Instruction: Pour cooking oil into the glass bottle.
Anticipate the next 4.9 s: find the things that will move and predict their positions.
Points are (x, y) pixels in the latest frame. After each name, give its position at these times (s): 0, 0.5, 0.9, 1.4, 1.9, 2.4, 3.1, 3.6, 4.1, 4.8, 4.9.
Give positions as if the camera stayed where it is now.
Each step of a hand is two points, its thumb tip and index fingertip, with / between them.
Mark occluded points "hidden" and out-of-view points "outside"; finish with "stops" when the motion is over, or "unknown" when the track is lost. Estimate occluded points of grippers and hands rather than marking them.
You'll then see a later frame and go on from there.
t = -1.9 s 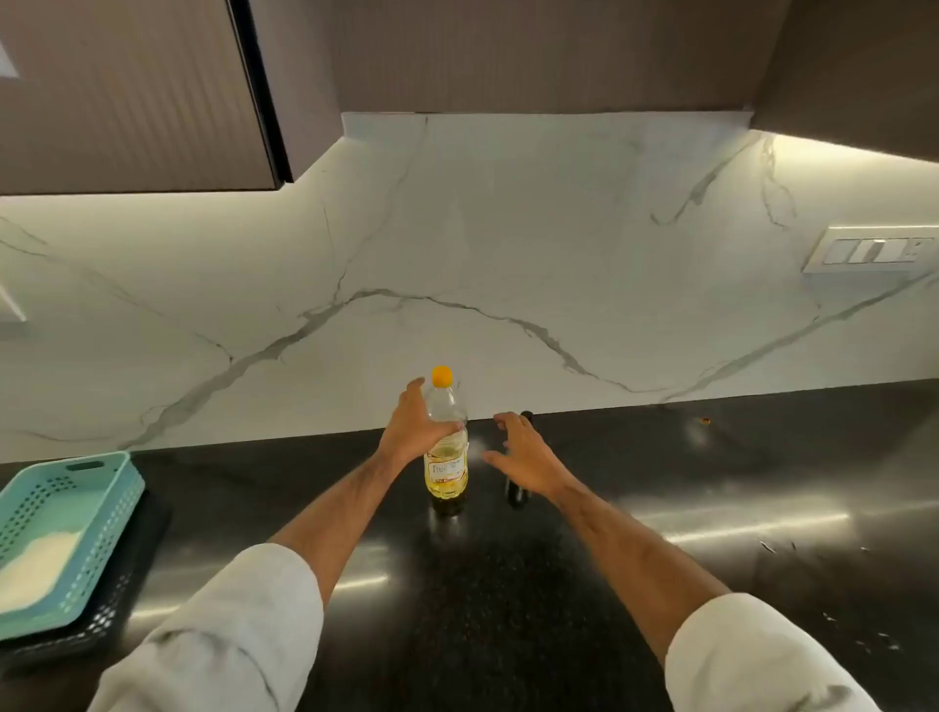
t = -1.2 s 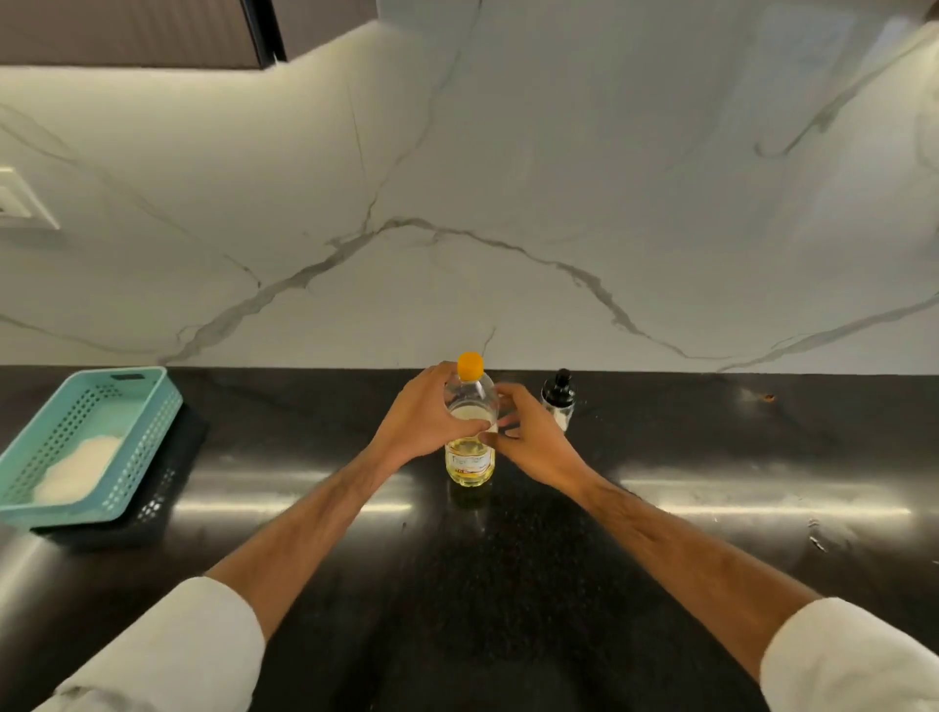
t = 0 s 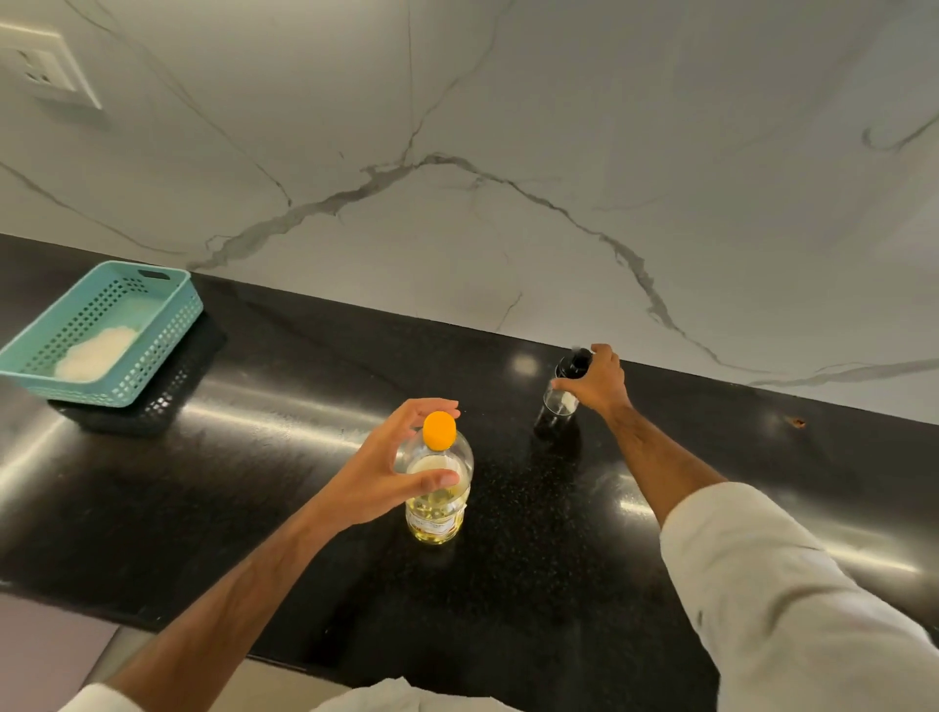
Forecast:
glass bottle with black collar: (565, 391) (555, 395) (527, 515) (522, 559) stops
black pour spout lid: (580, 360) (570, 369) (551, 494) (539, 544) (539, 544) (543, 543) (589, 554) (586, 555) (571, 553) stops
left hand: (456, 474)/(452, 410) (450, 486)/(438, 405) (452, 499)/(433, 413) (451, 592)/(458, 568) (522, 598)/(510, 509) (541, 583)/(531, 524) (538, 581)/(532, 520) (535, 589)/(524, 510) (463, 550)/(461, 518) (454, 472)/(444, 428) (454, 471)/(444, 429)
right hand: (553, 387)/(591, 354) (547, 396)/(577, 354) (521, 529)/(549, 460) (506, 576)/(538, 506) (538, 575)/(562, 508) (534, 548)/(541, 526) (584, 579)/(598, 556) (580, 585)/(592, 544) (516, 479)/(511, 444) (424, 439)/(446, 418) (426, 436)/(445, 417)

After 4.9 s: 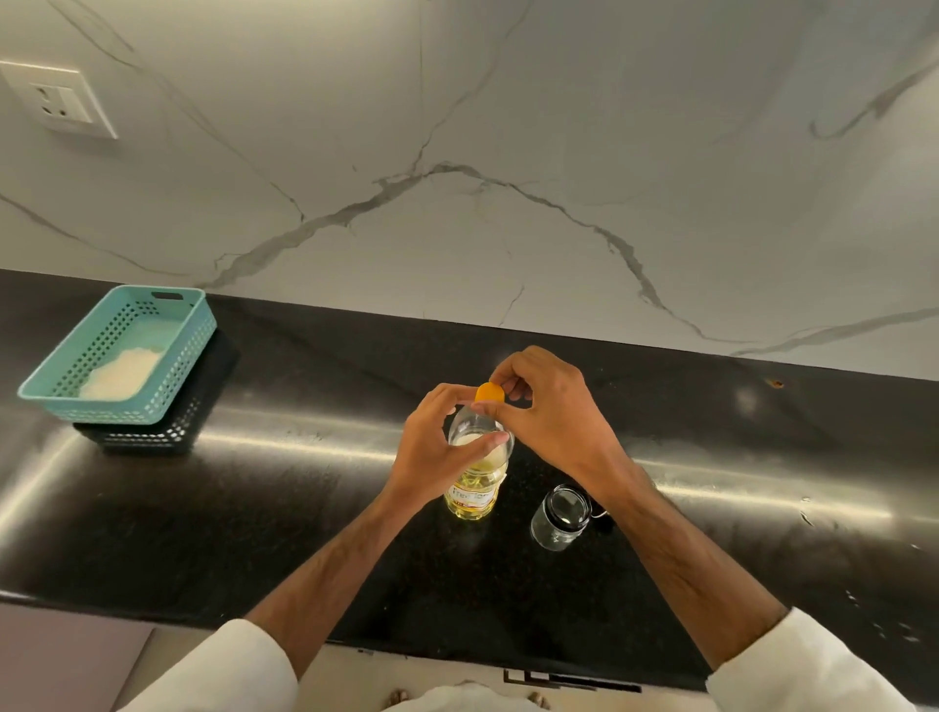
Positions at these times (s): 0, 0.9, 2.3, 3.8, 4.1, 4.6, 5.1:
plastic cooking oil bottle: (477, 461) (477, 461) (479, 458) (646, 534) (686, 573) (710, 577) (743, 573)
small orange bottle cap: (490, 392) (491, 393) (449, 561) (456, 566) stops
glass bottle with black collar: (559, 518) (559, 518) (559, 518) (559, 518) (559, 516) (571, 513) (602, 519)
left hand: (504, 435)/(489, 401) (502, 435)/(489, 400) (424, 519)/(427, 479) (559, 544)/(539, 471) (573, 557)/(558, 494) (595, 541)/(577, 495) (629, 552)/(599, 493)
right hand: (479, 405)/(493, 387) (480, 407)/(475, 386) (452, 564)/(462, 534) (626, 541)/(679, 482) (680, 583)/(718, 511) (708, 590)/(740, 500) (734, 605)/(733, 501)

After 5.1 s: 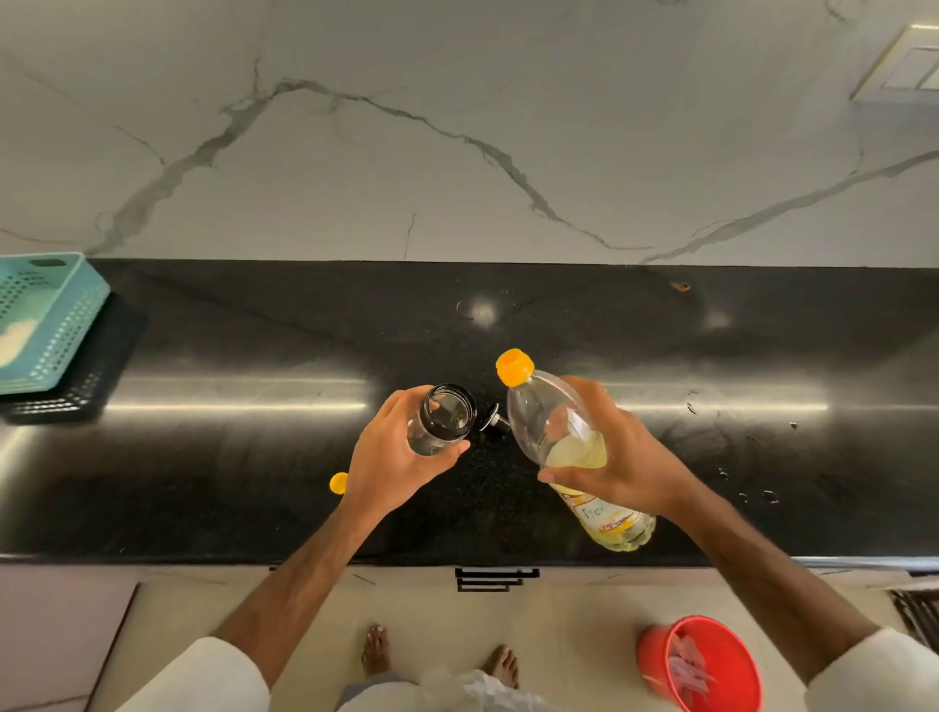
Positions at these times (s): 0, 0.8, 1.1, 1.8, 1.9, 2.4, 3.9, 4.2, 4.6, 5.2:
plastic cooking oil bottle: (575, 454) (585, 429) (602, 333) (651, 175) (652, 157) (654, 116) (675, 51) (676, 40) (677, 31) (680, 21)
glass bottle with black collar: (440, 420) (423, 399) (411, 324) (394, 193) (393, 186) (382, 163) (385, 139) stops
left hand: (466, 446)/(439, 396) (452, 426)/(435, 376) (428, 348)/(436, 299) (419, 213)/(440, 156) (417, 206)/(438, 148) (408, 184)/(425, 121) (404, 141)/(431, 101) (404, 142)/(430, 101) (398, 138)/(427, 98) (400, 139)/(425, 95)
right hand: (541, 477)/(547, 385) (540, 455)/(525, 361) (551, 367)/(533, 258) (570, 207)/(539, 87) (569, 195)/(535, 77) (573, 150)/(531, 36) (587, 91)/outside (585, 87)/outside (586, 83)/outside (583, 74)/outside

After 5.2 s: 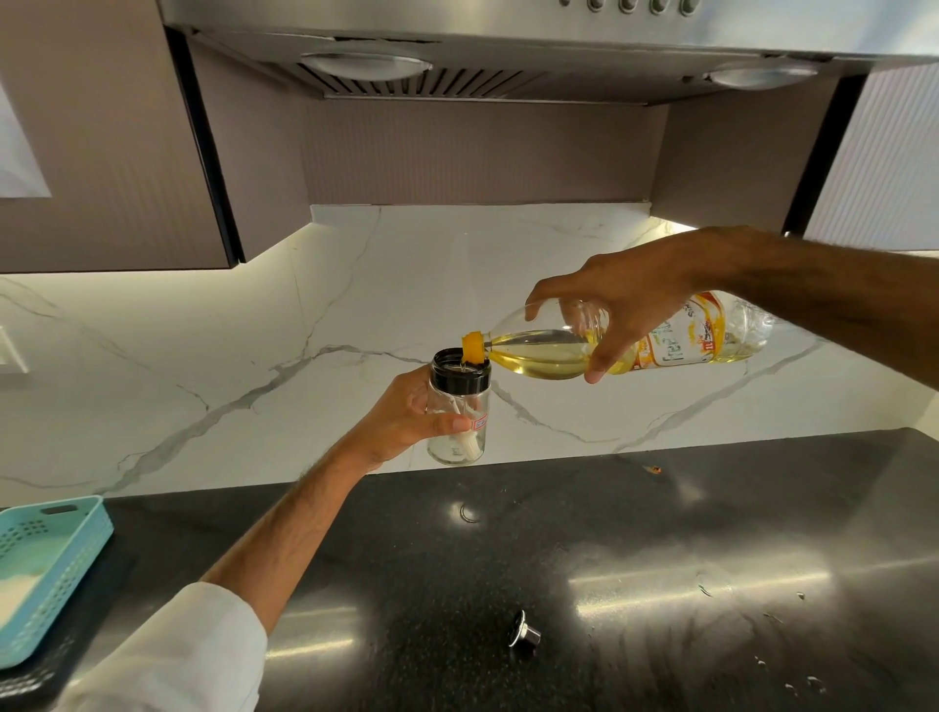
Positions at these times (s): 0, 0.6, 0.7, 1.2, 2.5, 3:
right hand: (581, 371)/(529, 316) (579, 368)/(527, 312) (580, 369)/(527, 312) (577, 368)/(524, 311) (581, 362)/(527, 309) (564, 376)/(517, 296)

